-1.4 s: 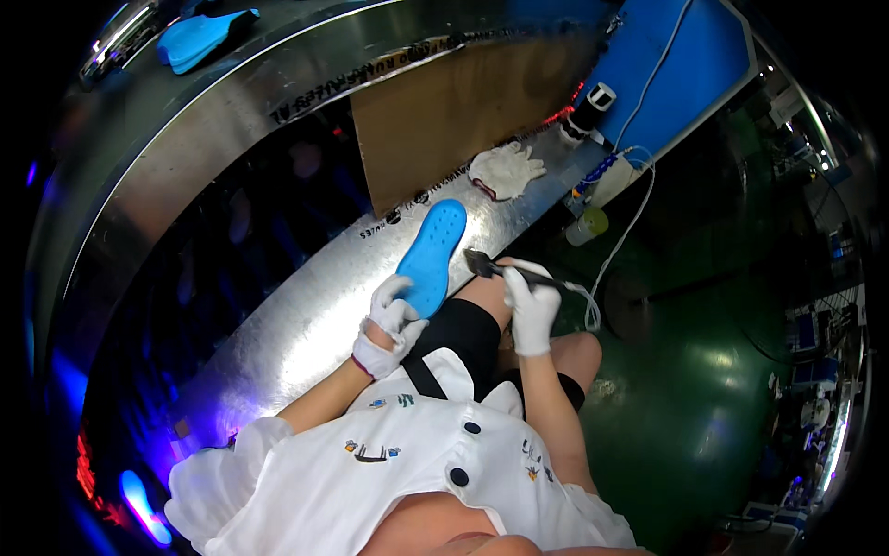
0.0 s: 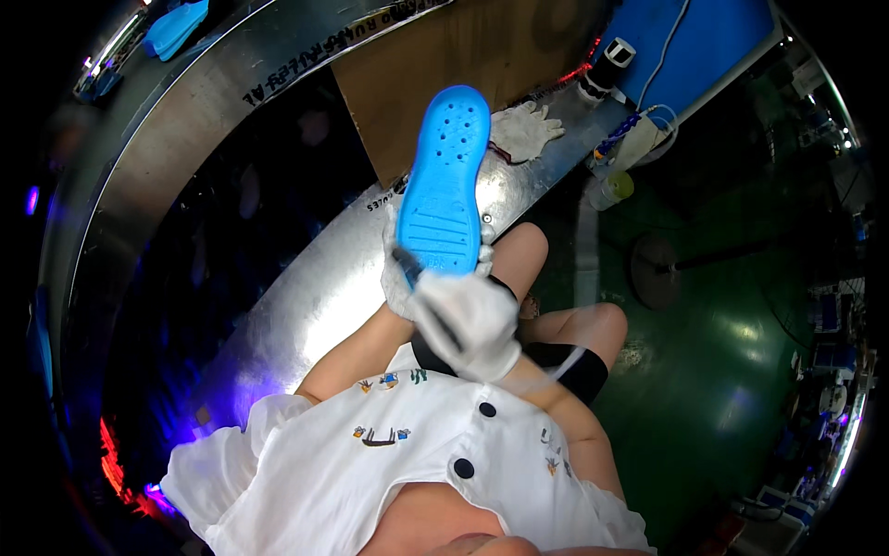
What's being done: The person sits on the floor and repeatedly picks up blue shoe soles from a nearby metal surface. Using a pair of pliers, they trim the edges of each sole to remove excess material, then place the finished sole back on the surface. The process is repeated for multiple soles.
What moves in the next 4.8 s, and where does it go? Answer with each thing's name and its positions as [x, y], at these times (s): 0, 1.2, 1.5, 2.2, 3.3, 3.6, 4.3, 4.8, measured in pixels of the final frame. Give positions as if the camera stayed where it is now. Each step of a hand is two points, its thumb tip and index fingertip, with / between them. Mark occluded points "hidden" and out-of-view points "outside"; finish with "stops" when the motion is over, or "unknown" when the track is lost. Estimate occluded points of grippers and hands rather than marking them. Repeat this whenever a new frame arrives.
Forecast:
black brush with feed tube: [431, 299] [460, 322] [494, 316] [496, 313] [492, 273] [462, 258] [507, 245] [518, 229]
blue shoe sole: [444, 188] [480, 242] [470, 247] [439, 220] hidden hidden hidden hidden
blue shoe sole: hidden hidden hidden hidden hidden hidden [45, 308] [441, 226]
left hand: [386, 206]/[477, 208] [439, 178]/[456, 200] [448, 189]/[462, 202] [404, 154]/[433, 182] [83, 268]/[110, 195] unknown
right hand: [427, 299]/[431, 288] [459, 324]/[449, 311] [480, 312]/[462, 297] [498, 321]/[483, 305] [485, 285]/[494, 260] [453, 271]/[458, 250] [496, 249]/[502, 231] [507, 228]/[509, 224]

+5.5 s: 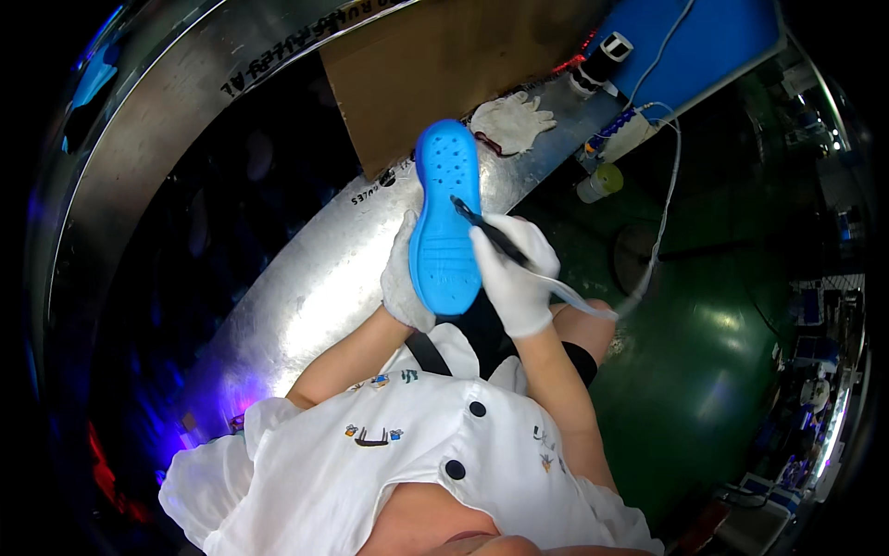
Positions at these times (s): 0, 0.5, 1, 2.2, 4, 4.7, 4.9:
black brush with feed tube: [496, 238] [439, 310] [442, 328] [483, 308] [479, 281] [445, 287] [449, 286]
blue shoe sole: [447, 217] [426, 199] [419, 188] [475, 230] [144, 33] stops
left hand: [405, 214]/[462, 213] [400, 199]/[471, 213] [367, 182]/[448, 181] [455, 192]/[466, 188] unknown
right hand: [472, 237]/[481, 226] [426, 305]/[431, 298] [418, 318]/[426, 308] [465, 311]/[459, 292] [461, 292]/[468, 264] [426, 301]/[426, 276] [429, 298]/[430, 273]

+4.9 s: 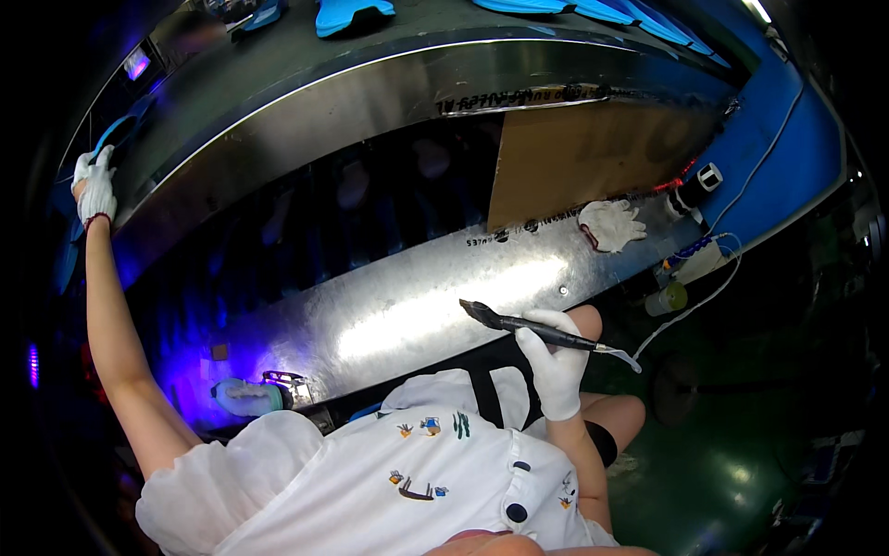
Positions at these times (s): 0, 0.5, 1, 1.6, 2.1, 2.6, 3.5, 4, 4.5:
black brush with feed tube: [536, 329] [536, 303] [531, 288] [530, 288] [557, 308] [641, 351] [563, 299] [607, 306] [573, 318]
blue shoe sole: [122, 131] outside [256, 2] outside outside [537, 247] [571, 282] [559, 264] [545, 246]
left hand: [110, 143]/[104, 149] outside [240, 6]/[225, 1] outside outside [486, 326]/[500, 316] [516, 279]/[553, 295] [502, 264]/[560, 294] [491, 245]/[554, 266]
right hand: [518, 333]/[525, 314] [522, 308]/[528, 293] [517, 292]/[524, 278] [516, 292]/[522, 280] [542, 308]/[547, 297] [635, 346]/[636, 337] [557, 294]/[564, 287] [574, 300]/[582, 290] [555, 312]/[566, 305]

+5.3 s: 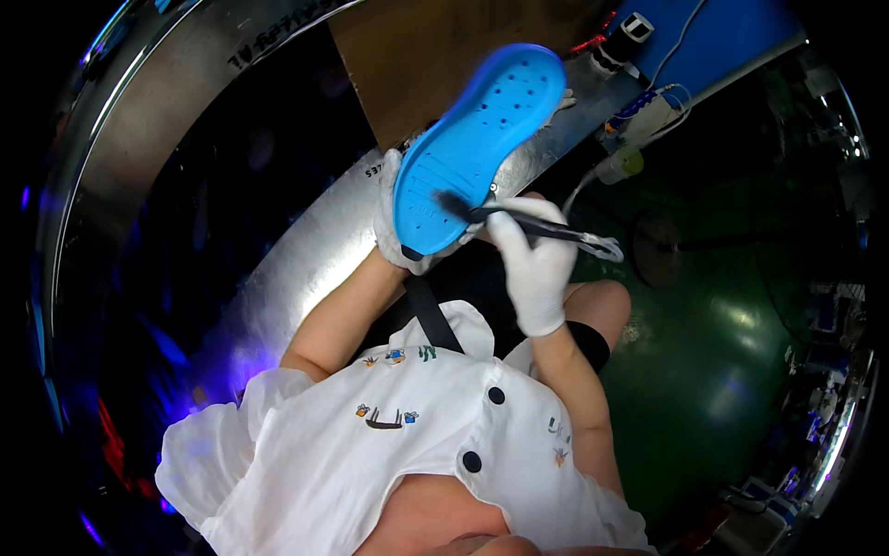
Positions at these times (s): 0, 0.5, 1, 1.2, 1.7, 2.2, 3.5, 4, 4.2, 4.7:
black brush with feed tube: [517, 221] [482, 290] [511, 292] [519, 288] [539, 264] [531, 273] [531, 234] [500, 177] [465, 176] [439, 273]
blue shoe sole: [469, 150] [512, 217] [502, 200] [488, 189] [489, 157] [173, 84] [102, 70] stops
blue shoe sole: hidden hidden hidden hidden hidden hidden [55, 294] [429, 190] [428, 180] [456, 179]
left hand: [392, 156]/[482, 161] [439, 203]/[455, 179] [449, 172]/[473, 160] [419, 197]/[451, 145] [414, 130]/[487, 165] [75, 190]/[181, 59] [117, 338]/[95, 334] [435, 255]/[426, 242] [387, 189]/[434, 195] [413, 188]/[474, 190]
right hand: [485, 229]/[490, 215] [471, 286]/[463, 267] [503, 284]/[487, 264] [511, 287]/[498, 270] [509, 275]/[512, 249] [512, 289]/[533, 258] [508, 235]/[515, 214] [487, 173]/[493, 184] [450, 175]/[457, 172] [442, 266]/[433, 250]

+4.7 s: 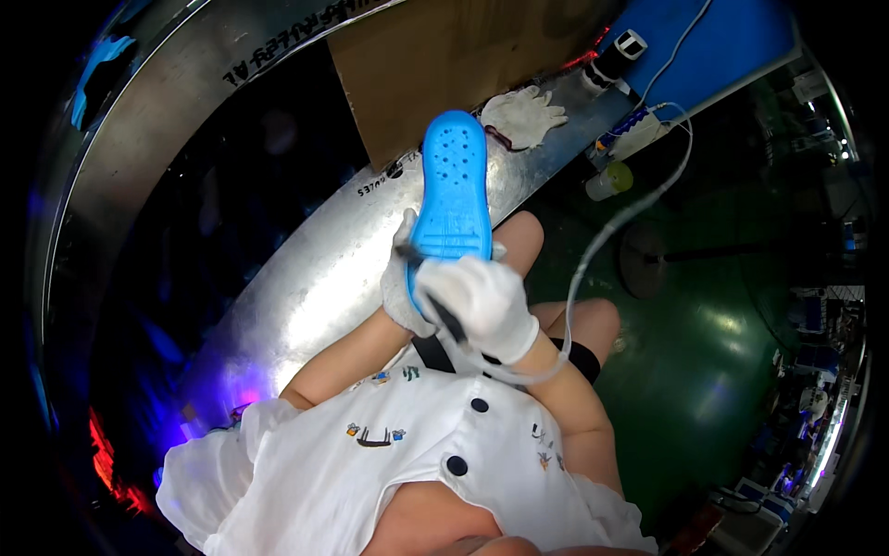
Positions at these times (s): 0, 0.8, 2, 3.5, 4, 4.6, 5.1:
black brush with feed tube: [435, 299] [468, 298] [476, 309] [471, 333] [520, 272] [471, 287] [480, 285]
blue shoe sole: [451, 206] [432, 193] [465, 236] [430, 153] hidden hidden hidden
left hand: [406, 210]/[467, 213] [380, 186]/[462, 190] [439, 208]/[470, 203] [359, 145]/[460, 150] unknown
right hand: [437, 291]/[429, 276] [448, 298]/[455, 283] [478, 327]/[463, 307] [435, 349]/[426, 332] [518, 278]/[513, 255] [461, 295]/[459, 275] [469, 291]/[467, 271]

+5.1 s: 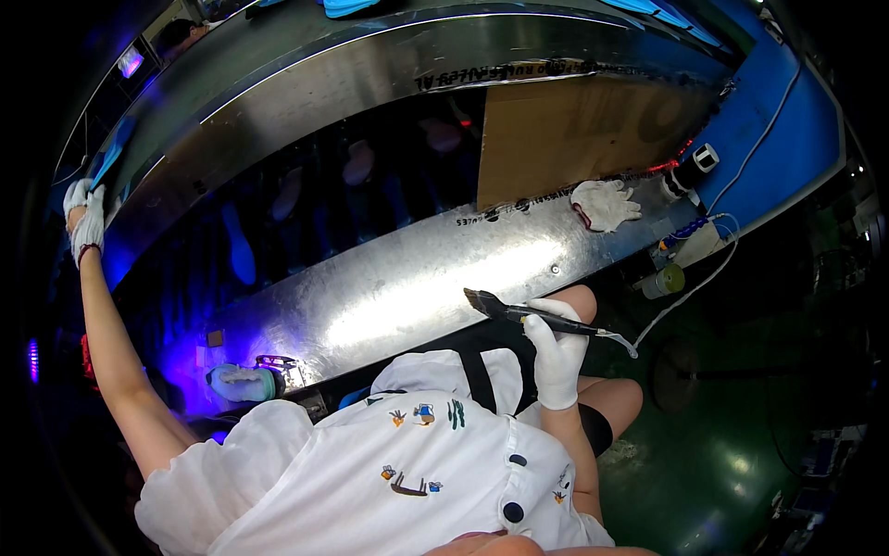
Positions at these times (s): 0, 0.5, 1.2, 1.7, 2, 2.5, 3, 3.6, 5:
black brush with feed tube: [536, 317] [528, 303] [511, 276] [509, 277] [508, 278] [504, 280] [533, 285] [630, 332] [521, 289]
blue shoe sole: [110, 153] outside outside outside outside outside outside [524, 263] [541, 227]
left hand: [97, 189]/[93, 190] outside/[174, 2] outside outside outside outside outside [490, 310]/[502, 302] [493, 230]/[563, 260]
right hand: [526, 318]/[529, 303] [517, 305]/[519, 295] [503, 278]/[504, 270] [500, 277]/[501, 272] [499, 280]/[501, 272] [498, 281]/[498, 273] [527, 284]/[528, 274] [621, 320]/[618, 316] [521, 279]/[528, 273]

